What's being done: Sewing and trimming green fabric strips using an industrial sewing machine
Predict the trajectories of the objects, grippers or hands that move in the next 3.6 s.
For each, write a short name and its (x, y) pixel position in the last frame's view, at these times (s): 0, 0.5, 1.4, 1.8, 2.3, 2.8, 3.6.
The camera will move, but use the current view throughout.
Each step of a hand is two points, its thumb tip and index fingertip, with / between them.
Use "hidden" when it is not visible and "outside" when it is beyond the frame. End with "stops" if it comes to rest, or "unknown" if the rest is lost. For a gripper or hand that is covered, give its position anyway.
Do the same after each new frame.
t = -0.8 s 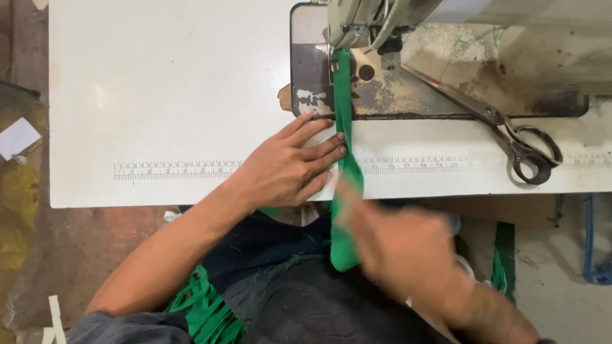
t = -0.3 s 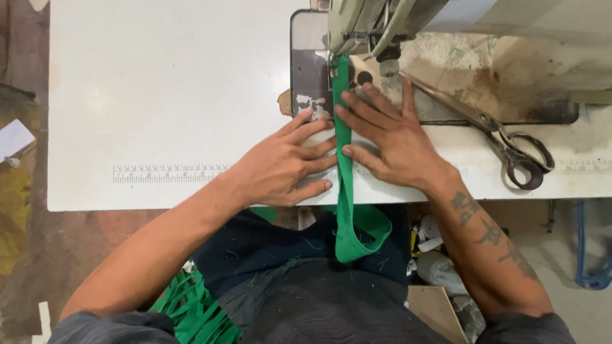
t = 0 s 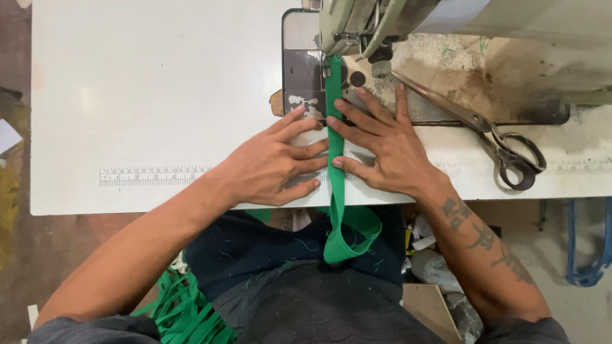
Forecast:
long green fabric strip: (336, 161) (334, 129) (336, 153) (337, 151) (336, 155) (335, 153) (335, 130)
left hand: (318, 187)/(332, 160) (311, 158)/(329, 135) (330, 199)/(317, 174) (333, 203)/(335, 189) (323, 170)/(322, 158) (321, 181)/(336, 154) (313, 189)/(329, 165)
right hand: (336, 165)/(329, 121) (339, 149)/(328, 103) (344, 189)/(352, 153) (343, 198)/(327, 169) (335, 206)/(322, 174) (345, 158)/(344, 110) (331, 180)/(330, 127)

